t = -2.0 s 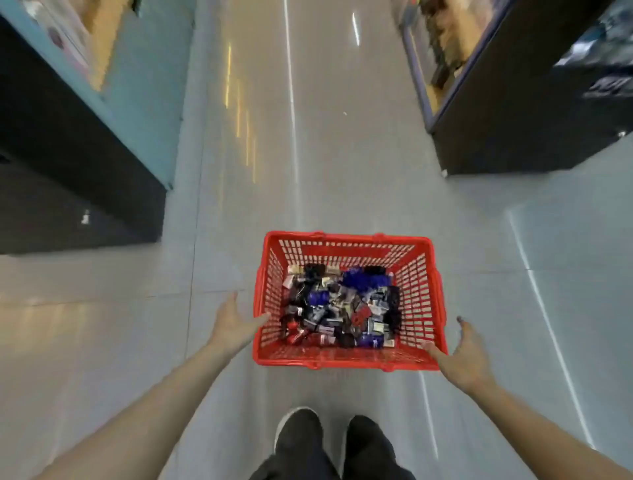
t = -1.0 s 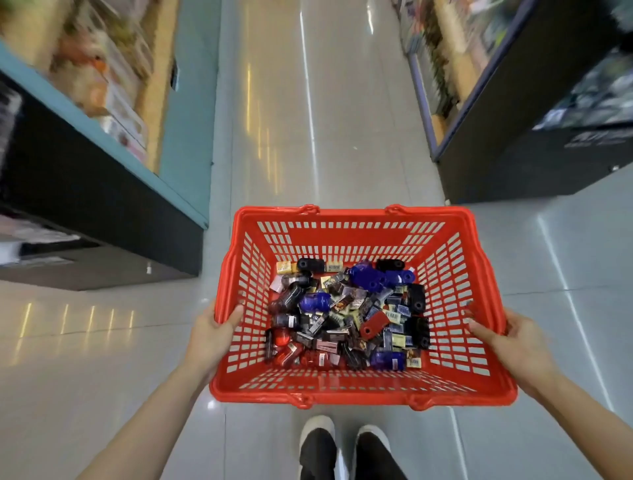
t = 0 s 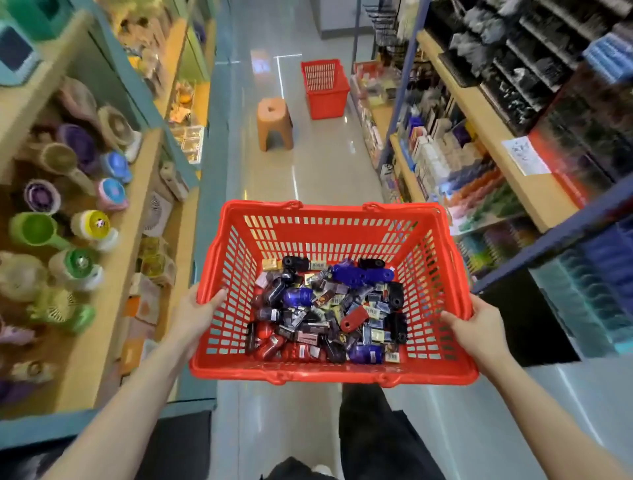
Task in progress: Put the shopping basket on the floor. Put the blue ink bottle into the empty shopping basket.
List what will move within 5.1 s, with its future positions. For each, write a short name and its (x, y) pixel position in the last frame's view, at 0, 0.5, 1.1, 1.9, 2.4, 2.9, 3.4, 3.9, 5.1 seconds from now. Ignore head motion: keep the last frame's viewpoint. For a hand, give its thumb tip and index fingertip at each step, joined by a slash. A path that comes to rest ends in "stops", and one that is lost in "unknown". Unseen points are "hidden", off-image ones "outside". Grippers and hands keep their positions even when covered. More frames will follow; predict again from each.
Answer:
red shopping basket with stationery: (333, 295) (308, 146) (310, 62) (319, 12) (338, 18) (344, 49) (334, 95) (335, 119) (340, 116)
left hand: (227, 289)/(220, 283) (232, 138)/(226, 140) (256, 46)/(253, 48) outside outside (336, 28)/(338, 28) (330, 74)/(332, 74) (329, 98)/(331, 98) (336, 95)/(339, 95)
right hand: (438, 308)/(446, 297) (381, 147)/(386, 140) (361, 69)/(365, 68) (347, 26)/(354, 25) (355, 33)/(361, 35) (341, 58)/(346, 62) (334, 106)/(337, 110) (336, 132)/(339, 136) (344, 128)/(347, 133)

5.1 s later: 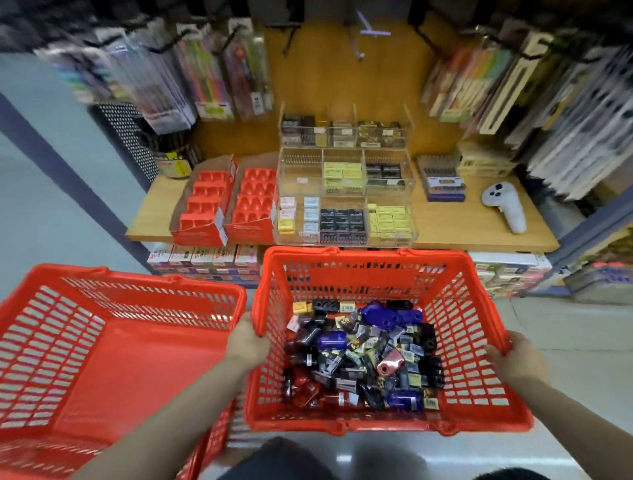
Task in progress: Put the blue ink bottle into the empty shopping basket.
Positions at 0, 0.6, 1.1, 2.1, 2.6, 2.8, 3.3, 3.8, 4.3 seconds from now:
blue ink bottle: (331, 340) (331, 340) (331, 334) (346, 308) (333, 308) (332, 304) (332, 303) (323, 300) (250, 260)
blue ink bottle: hidden hidden hidden (362, 320) (342, 330) (342, 325) (343, 326) (332, 324) (266, 295)
blue ink bottle: (381, 317) (381, 317) (381, 317) (381, 317) (380, 313) (374, 311) (359, 316) (348, 315) (272, 277)
blue ink bottle: (408, 317) (408, 317) (408, 317) (408, 317) (408, 317) (408, 317) (399, 314) (380, 307) (296, 278)
left hand: (267, 332)/(263, 321) (275, 320)/(260, 287) (320, 336)/(325, 324) (365, 303)/(364, 309) (354, 308)/(347, 310) (357, 300)/(350, 306) (361, 312)/(350, 308) (352, 313)/(335, 303) (284, 273)/(275, 259)
right hand: (486, 345)/(499, 338) (446, 352)/(454, 309) (379, 347)/(378, 336) (356, 331)/(363, 314) (387, 321)/(392, 308) (374, 322)/(376, 302) (388, 324)/(391, 304) (380, 315)/(381, 298) (286, 292)/(285, 273)

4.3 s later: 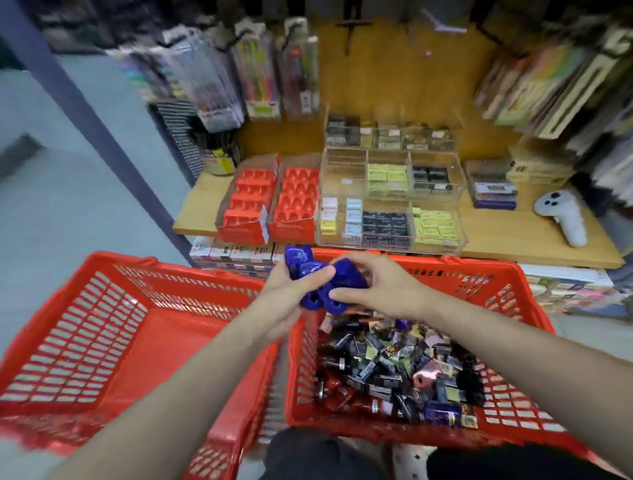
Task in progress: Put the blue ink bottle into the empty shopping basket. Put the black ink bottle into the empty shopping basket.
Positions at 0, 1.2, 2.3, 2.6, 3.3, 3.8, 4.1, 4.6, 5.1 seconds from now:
blue ink bottle: (298, 259) (201, 305) (202, 331) stops
blue ink bottle: (312, 295) (209, 323) (209, 345) (209, 350) stops
blue ink bottle: (318, 277) hidden hidden (243, 338) stops
blue ink bottle: (344, 280) (239, 308) (250, 318) stops
black ink bottle: hidden hidden hidden hidden hidden (331, 323) (336, 310) (332, 290) (332, 298)
black ink bottle: (359, 307) (359, 307) (359, 307) (359, 307) (359, 307) (354, 315) (366, 297) (347, 288) (345, 297)
left hand: (333, 274)/(321, 260) (217, 315)/(213, 300) (258, 299)/(262, 293) (357, 321)/(357, 307) (340, 335)/(355, 313) (346, 330)/(337, 314) (353, 309)/(345, 303) (360, 291)/(346, 283) (357, 308)/(344, 292)
right hand: (333, 294)/(332, 274) (235, 313)/(242, 304) (302, 295)/(290, 298) (395, 315)/(389, 314) (380, 318)/(371, 302) (366, 328)/(361, 303) (365, 303)/(369, 290) (363, 315)/(366, 296) (343, 355)/(339, 341)

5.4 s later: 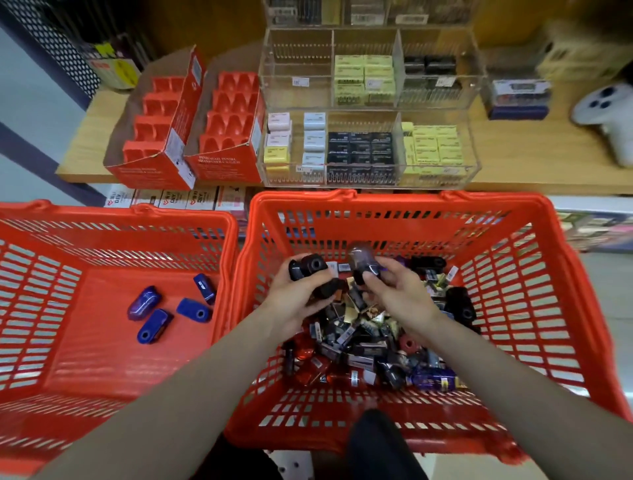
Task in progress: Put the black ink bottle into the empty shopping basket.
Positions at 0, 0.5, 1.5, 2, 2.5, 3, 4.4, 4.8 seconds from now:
black ink bottle: (299, 269) (294, 246) (181, 326) (197, 330) stops
black ink bottle: (315, 269) (313, 266) (196, 354) (187, 388) stops
black ink bottle: (363, 264) (329, 248) (194, 336) (188, 354) (188, 354) (188, 354) hidden hidden
black ink bottle: hidden hidden (298, 332) (310, 301) (297, 264) stops
left hand: (337, 271)/(320, 258) (339, 253)/(315, 228) (208, 344)/(190, 316) (174, 300)/(174, 282) (302, 276)/(302, 259) (307, 285)/(303, 259) (317, 251)/(313, 244) (318, 255)/(314, 245)
right hand: (363, 273)/(364, 262) (341, 261)/(338, 235) (287, 337)/(296, 327) (307, 310)/(308, 293) (323, 266)/(319, 261) (319, 322)/(313, 296) (294, 333)/(299, 314) (310, 347)/(291, 310)

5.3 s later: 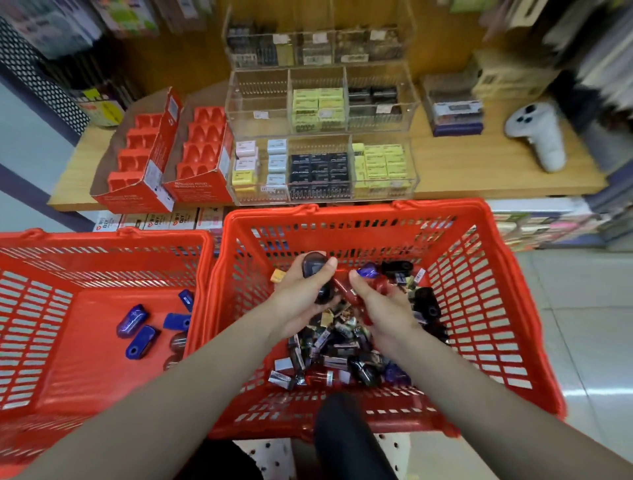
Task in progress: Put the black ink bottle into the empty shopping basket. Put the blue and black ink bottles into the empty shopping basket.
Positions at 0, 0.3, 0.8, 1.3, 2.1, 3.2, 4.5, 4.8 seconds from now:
black ink bottle: (316, 274) (322, 270) (319, 280) (311, 283) (313, 290) (80, 359) hidden (143, 345)
red ink bottle: (345, 287) (352, 288) (344, 297) (334, 298) (336, 303) (110, 364) hidden (151, 372)
black ink bottle: (397, 267) (397, 267) (397, 267) (388, 272) (392, 281) (138, 343) hidden hidden
left hand: (337, 261)/(331, 258) (351, 269)/(338, 258) (345, 282)/(334, 273) (335, 284)/(322, 275) (337, 291)/(327, 280) (110, 350)/(109, 339) (319, 318)/(314, 303) (339, 323)/(341, 301)
right hand: (347, 271)/(349, 282) (368, 276)/(362, 288) (423, 318)/(418, 278) (390, 293)/(383, 260) (386, 291)/(387, 267) (123, 356)/(134, 334) (365, 317)/(362, 308) (395, 306)/(365, 271)

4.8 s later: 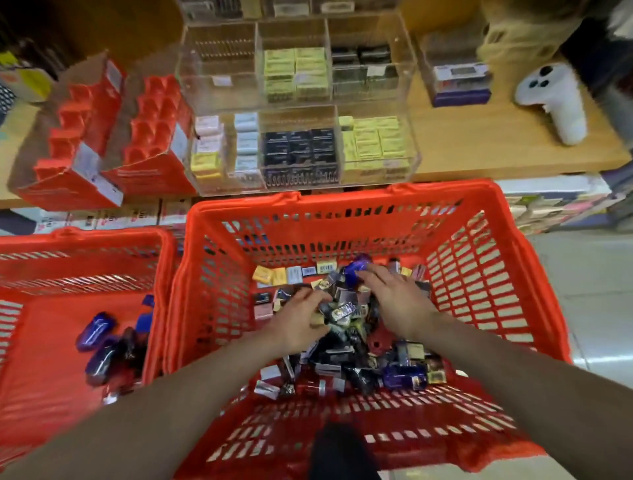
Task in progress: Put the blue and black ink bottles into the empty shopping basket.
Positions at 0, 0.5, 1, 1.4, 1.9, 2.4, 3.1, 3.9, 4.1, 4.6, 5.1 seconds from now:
blue ink bottle: (356, 269) (364, 273) (430, 343) (421, 331) (408, 315) (350, 290) (308, 300) (159, 233) outside (97, 377) (60, 422)
blue ink bottle: (404, 377) (404, 377) (404, 377) (388, 375) (399, 339) (354, 316) (306, 321) (158, 275) outside (90, 405) (88, 434)
red ink bottle: (380, 338) (380, 338) (360, 335) (341, 331) (346, 328) hidden hidden hidden hidden hidden hidden
black ink bottle: (438, 338) (438, 338) (438, 338) (438, 338) (438, 338) (438, 338) (369, 316) (221, 269) (9, 331) (149, 362) hidden
left hand: (330, 325)/(332, 300) (333, 297)/(334, 288) (390, 343)/(400, 310) (364, 316)/(363, 312) (378, 315)/(370, 308) (371, 291)/(359, 286) (327, 307)/(310, 291) (203, 246)/(200, 209) outside (122, 381)/(107, 367) (70, 374)/(74, 355)
right hand: (391, 303)/(357, 266) (378, 283)/(363, 261) (420, 357)/(427, 350) (386, 387)/(382, 367) (397, 313)/(389, 310) (369, 303)/(352, 284) (438, 340)/(434, 314) (220, 260)/(226, 247) (24, 328)/(36, 293) (149, 371)/(154, 358) (101, 357)/(96, 353)

